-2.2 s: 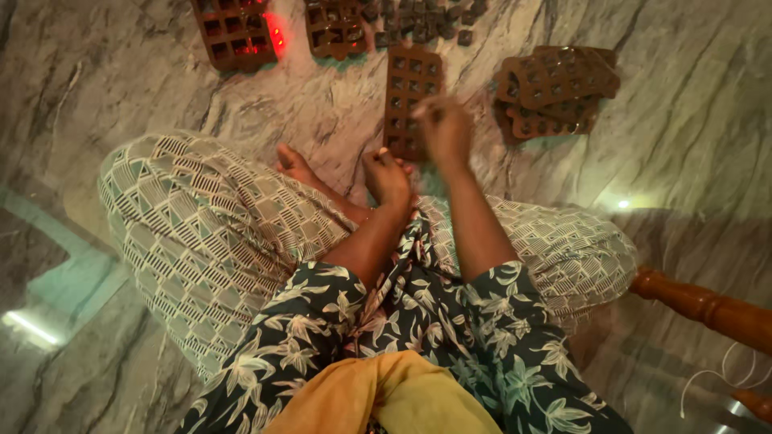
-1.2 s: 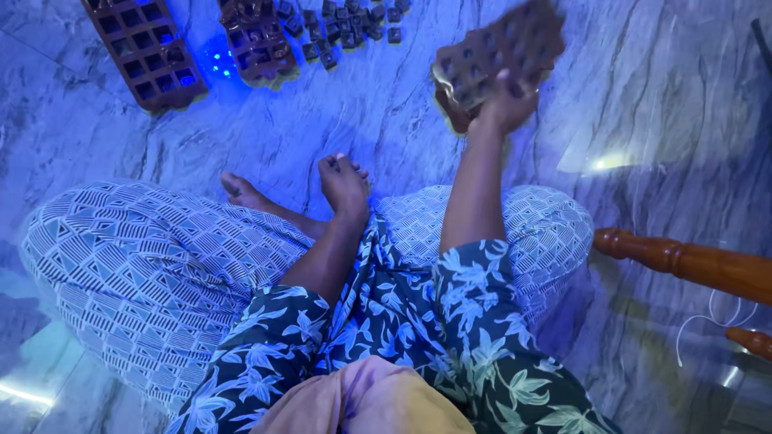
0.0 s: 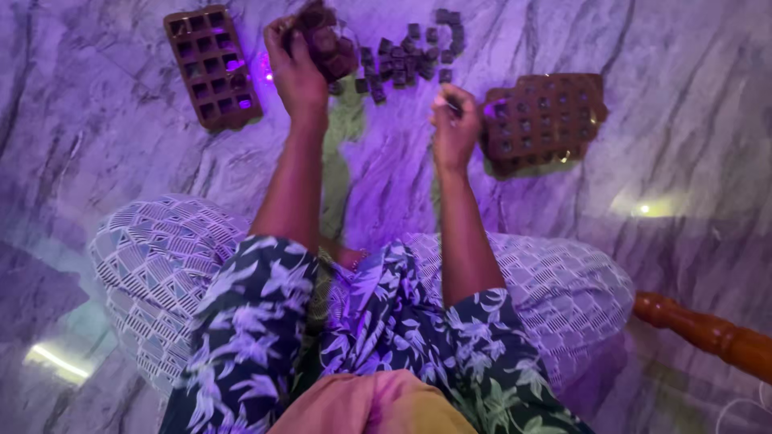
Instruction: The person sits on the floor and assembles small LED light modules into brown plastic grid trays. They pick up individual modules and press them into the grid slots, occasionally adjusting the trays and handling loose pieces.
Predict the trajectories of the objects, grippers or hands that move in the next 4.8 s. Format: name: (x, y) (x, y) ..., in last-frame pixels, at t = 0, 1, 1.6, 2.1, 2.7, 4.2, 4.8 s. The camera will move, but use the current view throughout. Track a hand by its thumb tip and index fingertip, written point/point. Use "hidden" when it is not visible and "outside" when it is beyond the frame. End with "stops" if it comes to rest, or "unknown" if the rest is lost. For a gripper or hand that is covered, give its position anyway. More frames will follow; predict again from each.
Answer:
brown grid tray: (323, 42) (409, 89) (403, 105) (409, 107) (418, 99) (407, 95) (396, 110)
left hand: (299, 36)/(294, 25) (359, 66)/(398, 69) (366, 85)/(388, 83) (396, 100)/(410, 90) (352, 77)/(394, 76) (378, 88)/(383, 87) (376, 88)/(376, 85)
right hand: (442, 97)/(449, 86) (470, 99)/(456, 82) (442, 105)/(427, 92) (460, 96)/(436, 86) (478, 96)/(462, 83) (465, 99)/(439, 89) (425, 112)/(428, 107)

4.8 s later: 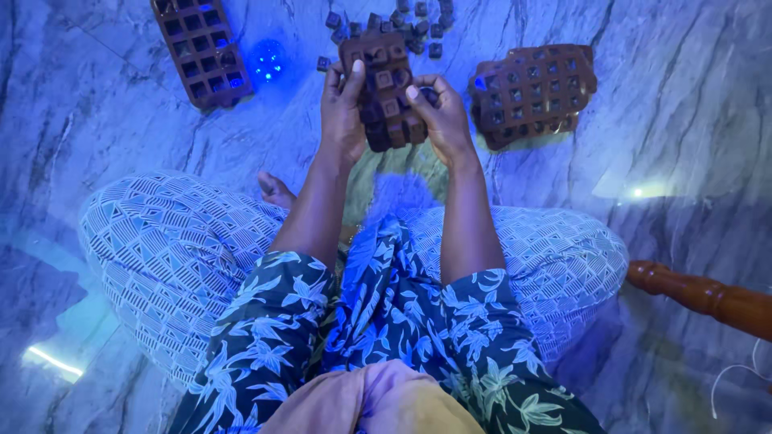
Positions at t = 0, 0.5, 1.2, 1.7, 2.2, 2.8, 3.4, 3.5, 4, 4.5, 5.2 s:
brown grid tray: (382, 90) (380, 95) (381, 95) (391, 106) (399, 107) (396, 138) (388, 145) (391, 140) stops
small dark square module: hidden hidden hidden hidden hidden hidden (367, 59) (370, 55) (385, 93) (380, 92) hidden
left hand: (358, 65)/(358, 62) (344, 60)/(353, 56) (369, 72)/(372, 61) (369, 68)/(386, 59) (375, 69)/(390, 71) (379, 110)/(367, 108) (371, 133)/(360, 116) (368, 132)/(361, 116) (373, 125)/(360, 117) (374, 117)/(362, 111) (376, 120)/(364, 111)
right hand: (410, 88)/(412, 83) (415, 82)/(414, 82) (429, 75)/(405, 74) (427, 76)/(405, 74) (435, 77)/(426, 66) (427, 123)/(417, 121) (364, 69)/(366, 48) (372, 60)/(375, 42) (387, 91)/(396, 82) (384, 87)/(390, 86) (411, 61)/(400, 31)

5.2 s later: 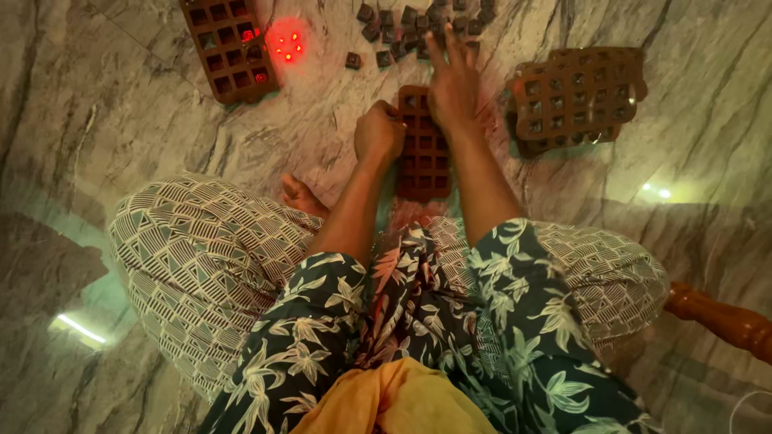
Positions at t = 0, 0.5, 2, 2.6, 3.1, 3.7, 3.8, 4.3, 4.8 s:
small dark square module: hidden hidden (457, 80) (436, 99) (432, 96) hidden hidden hidden hidden
left hand: (405, 125)/(392, 115) (405, 126)/(394, 114) (402, 122)/(394, 108) (403, 123)/(396, 112) (403, 122)/(397, 113) (407, 111)/(399, 105) (405, 109)/(400, 102) (417, 100)/(413, 90) (419, 101)/(414, 89)
right hand: (444, 65)/(435, 34) (451, 89)/(454, 71) (449, 85)/(460, 61) (431, 107)/(435, 90) (431, 96)/(437, 94) (435, 102)/(455, 76) (432, 103)/(452, 75) (426, 103)/(438, 80) (427, 102)/(431, 89)

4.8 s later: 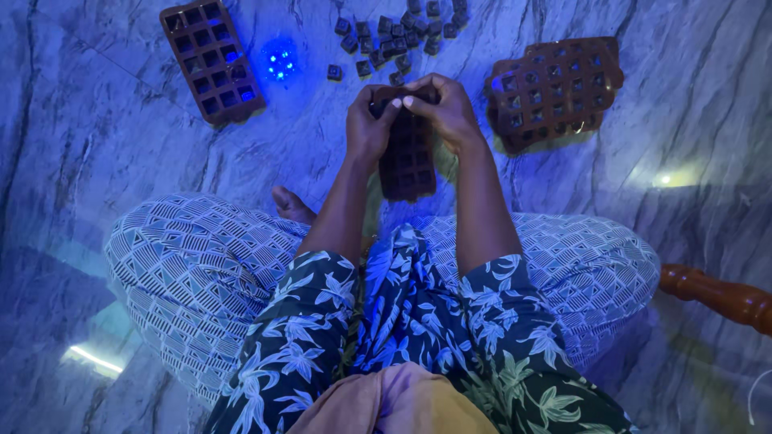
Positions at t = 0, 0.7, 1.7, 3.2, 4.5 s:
small dark square module: hidden hidden hidden (408, 79) (406, 105)
left hand: (399, 102)/(393, 92) (384, 91)/(385, 90) (384, 87)/(386, 87) (390, 116)/(373, 98) (377, 122)/(362, 89)
right hand: (406, 103)/(410, 90) (396, 105)/(409, 86) (406, 94)/(419, 82) (407, 79)/(415, 72) (404, 110)/(407, 93)

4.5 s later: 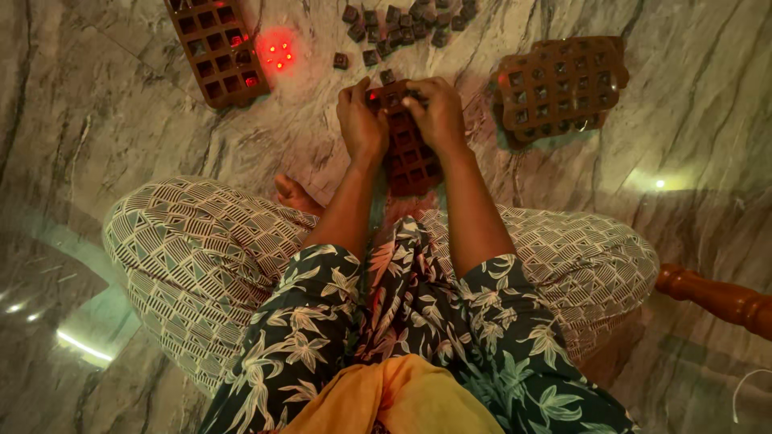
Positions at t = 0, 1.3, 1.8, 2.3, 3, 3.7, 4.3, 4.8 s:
small dark square module: hidden (394, 108) (379, 121) (379, 120) hidden hidden hidden hidden
small dark square module: hidden hidden hidden hidden (375, 73) (391, 114) (393, 116) (390, 110)
left hand: (380, 113)/(365, 78) (370, 114)/(368, 109) (367, 118)/(364, 112) (370, 117)/(363, 113) (367, 117)/(357, 108) (372, 113)/(356, 102) stops
right hand: (407, 101)/(411, 83) (393, 112)/(393, 101) (381, 130)/(387, 113) (384, 128)/(385, 111) (375, 75)/(386, 69) (395, 124)/(392, 99) (404, 121)/(400, 115) (394, 116)/(392, 109)

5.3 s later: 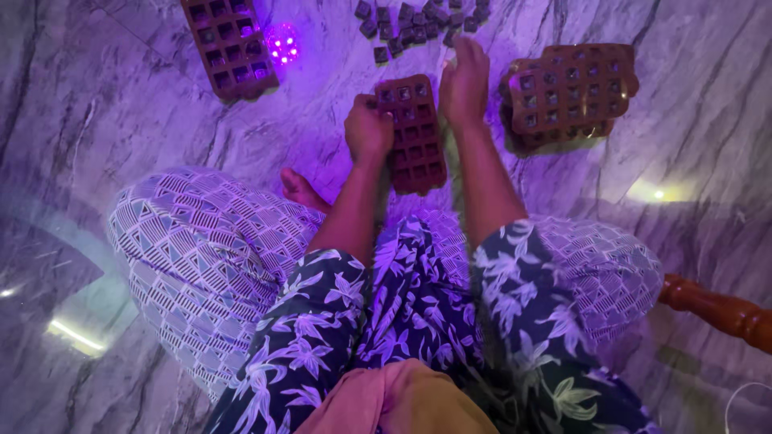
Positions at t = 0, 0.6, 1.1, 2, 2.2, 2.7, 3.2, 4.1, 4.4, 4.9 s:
small dark square module: (451, 39) (448, 86) (431, 109) hidden hidden hidden hidden hidden hidden hidden
small dark square module: hidden hidden hidden hidden hidden hidden (420, 90) (419, 131) stops
left hand: (386, 114)/(374, 102) (384, 114)/(373, 102) (385, 113)/(374, 100) (419, 128)/(409, 91) (407, 112)/(387, 79) (398, 110)/(384, 88) (379, 86)/(396, 90) (395, 139)/(390, 106) (394, 141)/(393, 109) (397, 139)/(393, 130)
right hand: (448, 67)/(454, 42) (443, 93)/(447, 76) (428, 120)/(427, 102) (446, 91)/(447, 84) (459, 66)/(465, 31) (447, 59)/(438, 46) (422, 102)/(428, 81) (427, 139)/(427, 126) (425, 141)/(423, 117) (428, 131)/(425, 118)

